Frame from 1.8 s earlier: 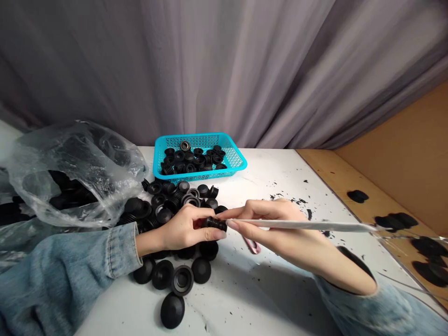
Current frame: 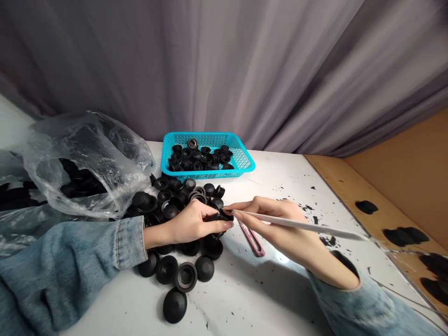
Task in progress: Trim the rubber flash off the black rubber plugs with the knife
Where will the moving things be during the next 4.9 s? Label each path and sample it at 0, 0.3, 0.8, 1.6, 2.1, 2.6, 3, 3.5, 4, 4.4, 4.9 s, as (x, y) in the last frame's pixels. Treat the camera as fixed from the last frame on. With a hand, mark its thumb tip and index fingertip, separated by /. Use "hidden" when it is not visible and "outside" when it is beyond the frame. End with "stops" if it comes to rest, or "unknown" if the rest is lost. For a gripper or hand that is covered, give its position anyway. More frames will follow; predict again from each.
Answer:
long knife with white-wrapped handle: (297, 225) (293, 224) (292, 223) (292, 233) (262, 280) (301, 234) (301, 227) (314, 229) (315, 234) (297, 270) (308, 240)
left hand: (233, 225)/(210, 232) (233, 227)/(218, 236) (233, 228)/(216, 236) (232, 229)/(213, 237) (230, 223)/(209, 228) (232, 227)/(213, 234) (232, 226)/(216, 234) (231, 223)/(214, 229) (228, 220)/(211, 227) (230, 214)/(216, 225) (231, 213)/(215, 221)
right hand: (236, 211)/(246, 230) (233, 217)/(252, 235) (234, 217)/(252, 235) (233, 221)/(242, 238) (233, 227)/(221, 229) (242, 210)/(240, 219) (238, 215)/(257, 237) (243, 218)/(268, 242) (243, 218)/(263, 244) (242, 219)/(232, 223) (246, 207)/(243, 217)

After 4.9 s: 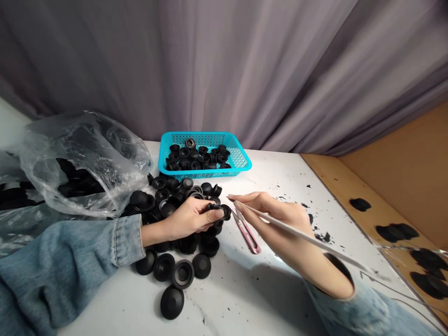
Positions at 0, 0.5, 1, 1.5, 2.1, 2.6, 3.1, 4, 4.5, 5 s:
long knife with white-wrapped handle: (300, 235) (306, 226) (305, 225) (302, 238) (303, 226) (302, 224) (281, 274) (306, 227) (305, 226) (305, 235)
right hand: (241, 205)/(238, 214) (236, 211)/(258, 232) (238, 213)/(260, 232) (239, 216)/(252, 238) (238, 213)/(259, 234) (237, 213)/(259, 232) (237, 221)/(228, 232) (240, 214)/(259, 233) (238, 215)/(259, 235) (239, 212)/(249, 230)

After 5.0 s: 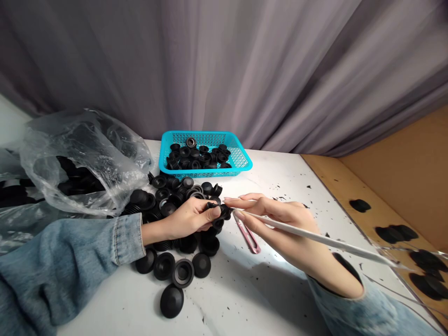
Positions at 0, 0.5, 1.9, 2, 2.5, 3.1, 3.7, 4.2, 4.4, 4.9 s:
left hand: (224, 208)/(212, 220) (225, 211)/(216, 221) (227, 218)/(209, 225) (226, 217)/(209, 224) stops
right hand: (240, 211)/(250, 230) (239, 213)/(242, 228) (239, 212)/(250, 231) (239, 212)/(251, 232) (240, 216)/(248, 234) (239, 217)/(253, 236) (240, 216)/(241, 229) (238, 216)/(249, 233) stops

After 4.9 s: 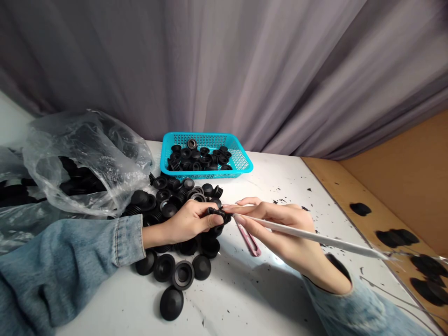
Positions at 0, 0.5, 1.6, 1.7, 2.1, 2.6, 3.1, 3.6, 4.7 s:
long knife with white-wrapped handle: (307, 235) (303, 268) (299, 264) (307, 254) (302, 226) (297, 237) (295, 233) stops
left hand: (225, 217)/(209, 225) (225, 215)/(210, 224) (228, 221)/(212, 229) (228, 221)/(211, 229) (230, 227)/(220, 232) (231, 231)/(232, 227) (231, 230)/(224, 233) stops
right hand: (240, 218)/(248, 235) (237, 221)/(232, 230) (241, 215)/(233, 214) (245, 211)/(238, 212) (237, 216)/(245, 232) (233, 222)/(250, 245) (233, 220)/(250, 243) (233, 220)/(250, 243) (233, 223)/(246, 243)

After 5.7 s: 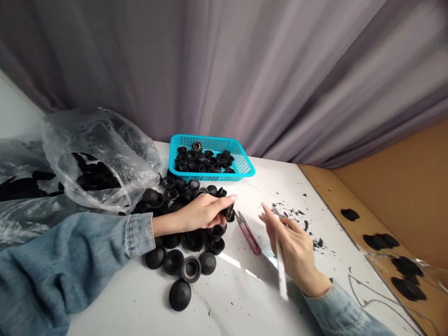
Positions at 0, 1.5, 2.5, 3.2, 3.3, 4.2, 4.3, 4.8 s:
long knife with white-wrapped handle: (279, 256) (277, 291) (278, 295) (287, 250) (287, 251) (324, 229) (326, 237) (323, 254)
black ribbed rubber plug: (227, 210) (242, 242) (235, 251) (231, 241) (232, 241) (232, 241) (233, 242) (233, 246)
left hand: (236, 197)/(221, 225) (241, 252)/(241, 236) (247, 272)/(240, 251) (245, 258)/(239, 257) (245, 258)/(238, 258) (246, 251)/(216, 251) (246, 252)/(216, 252) (247, 258)/(228, 265)
right hand: (266, 224)/(265, 204) (255, 246)/(250, 239) (247, 256)/(244, 239) (244, 237)/(235, 225) (245, 237)/(237, 227) (278, 206)/(247, 210) (268, 217)/(253, 219) (261, 246)/(265, 259)

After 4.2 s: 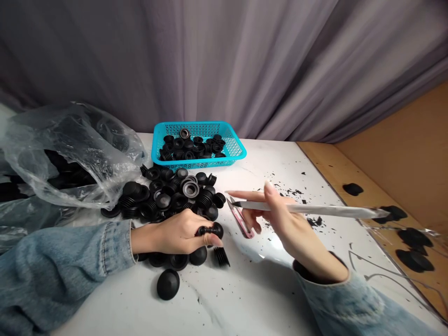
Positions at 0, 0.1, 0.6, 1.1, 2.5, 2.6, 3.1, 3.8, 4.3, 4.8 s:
long knife with white-wrapped handle: (305, 209) (306, 218) (302, 237) (303, 233) (311, 264) (312, 279) (269, 300) (288, 253) (307, 253) (303, 242)
black ribbed rubber plug: (211, 231) (212, 231) (212, 235) (213, 233) (215, 240) (215, 240) (213, 233) (210, 224) stops
left hand: (222, 240)/(196, 242) (222, 241)/(196, 243) (224, 247)/(209, 255) (223, 245)/(215, 251) (226, 252)/(212, 256) (227, 251)/(210, 256) (226, 244)/(206, 248) (223, 238)/(206, 242) (218, 237)/(205, 242) (220, 231)/(201, 239)
right hand: (256, 188)/(227, 196) (244, 201)/(232, 205) (236, 233)/(242, 246) (237, 233)/(236, 242) (240, 243)/(232, 256) (239, 245)/(235, 265) (235, 246)/(227, 258) (240, 214)/(233, 223) (238, 226)/(233, 235) (235, 225)/(239, 240)

